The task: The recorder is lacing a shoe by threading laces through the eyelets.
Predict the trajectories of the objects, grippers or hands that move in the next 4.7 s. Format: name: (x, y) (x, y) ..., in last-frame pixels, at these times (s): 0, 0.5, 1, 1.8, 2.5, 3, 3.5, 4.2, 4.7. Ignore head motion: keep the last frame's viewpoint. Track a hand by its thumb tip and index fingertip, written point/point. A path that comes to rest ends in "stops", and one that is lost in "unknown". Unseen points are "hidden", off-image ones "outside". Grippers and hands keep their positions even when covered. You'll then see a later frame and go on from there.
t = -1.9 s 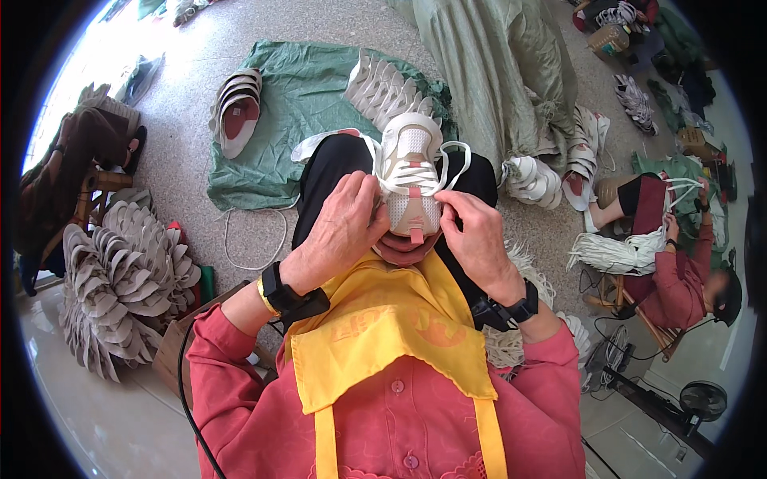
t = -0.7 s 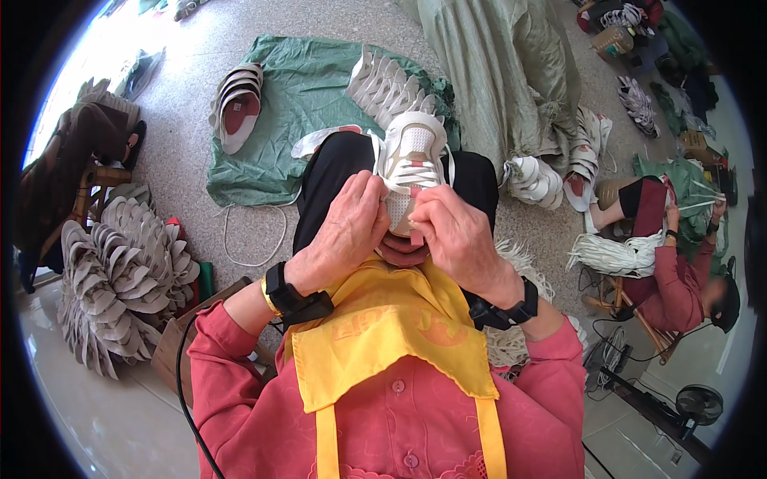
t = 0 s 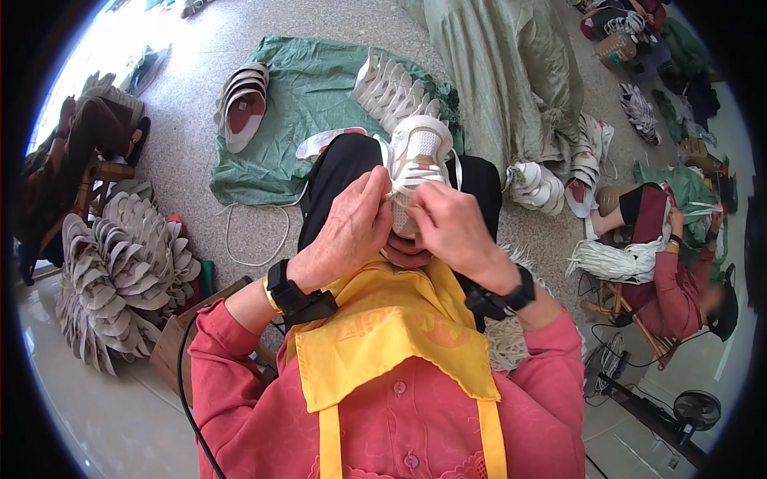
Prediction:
white shoelace: (417, 177) (430, 193) (440, 181) (448, 189) (417, 197) stops
left hand: (384, 202)/(384, 193) (388, 203)/(381, 195) (407, 181)/(404, 174) (437, 204)/(433, 201) (332, 185)/(328, 212) (345, 209)/(332, 230) (315, 224)/(291, 232) (387, 191)/(382, 185) (373, 196)/(375, 186)
right hand: (416, 207)/(423, 204) (504, 254)/(510, 257) (485, 168)/(480, 176) (504, 166)/(492, 174) (526, 229)/(526, 243) (516, 249)/(521, 258) (503, 237)/(510, 230) (458, 200)/(449, 196) (460, 206)/(455, 226)

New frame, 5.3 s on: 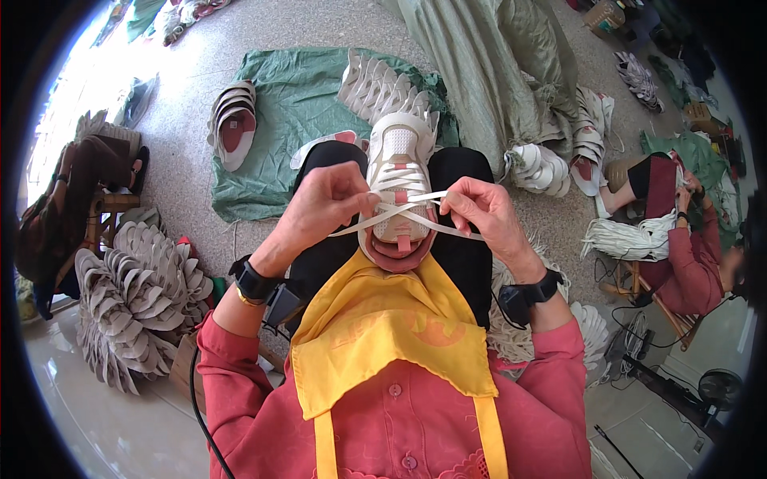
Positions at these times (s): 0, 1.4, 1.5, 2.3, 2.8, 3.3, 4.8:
white shoelace: (400, 200) (401, 199) (401, 199) (401, 198) (401, 198) (401, 197) (400, 184)
left hand: (375, 194)/(363, 202) (349, 222)/(338, 223) (349, 222)/(338, 223) (343, 220)/(335, 219) (309, 223)/(297, 221) (278, 218)/(267, 217) (310, 187)/(305, 186)
right hand: (450, 194)/(447, 211) (449, 223)/(445, 211) (450, 223)/(445, 210) (473, 215)/(475, 206) (522, 229)/(519, 223) (529, 230)/(524, 224) (458, 210)/(446, 211)

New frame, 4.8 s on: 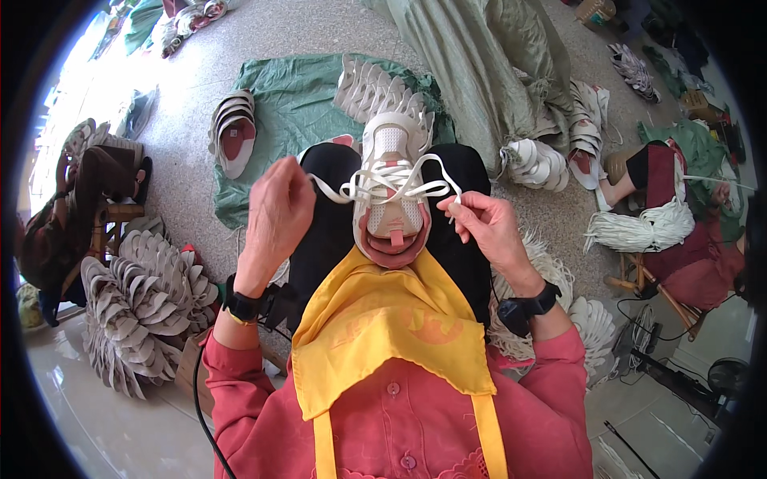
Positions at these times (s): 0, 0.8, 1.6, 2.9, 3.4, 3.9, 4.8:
left hand: (306, 188)/(301, 188) (351, 190)/(343, 193) (344, 212)/(335, 211) (361, 217)/(356, 213) (362, 211)/(355, 207) (370, 223)/(355, 214) (365, 213)/(358, 204)
right hand: (452, 205)/(441, 207) (443, 203)/(439, 193) (433, 205)/(432, 199) (443, 207)/(447, 204) (442, 205)/(444, 200) (439, 211)/(454, 201) (431, 218)/(429, 210)

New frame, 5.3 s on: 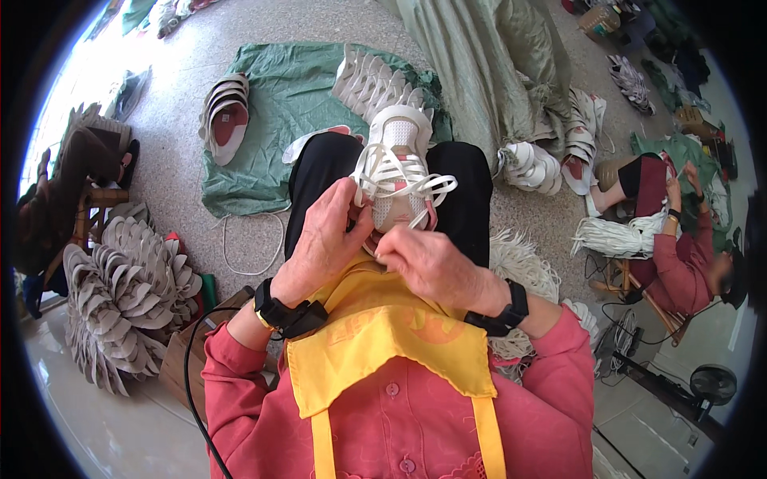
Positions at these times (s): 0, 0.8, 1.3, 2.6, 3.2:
left hand: (367, 207)/(360, 199) (368, 208)/(359, 203) (369, 206)/(358, 203) (366, 206)/(355, 207) (376, 238)/(357, 229)
right hand: (385, 262)/(388, 256) (413, 242)/(422, 242) (448, 205)/(450, 206) (451, 206)/(461, 190) (431, 199)/(441, 194)

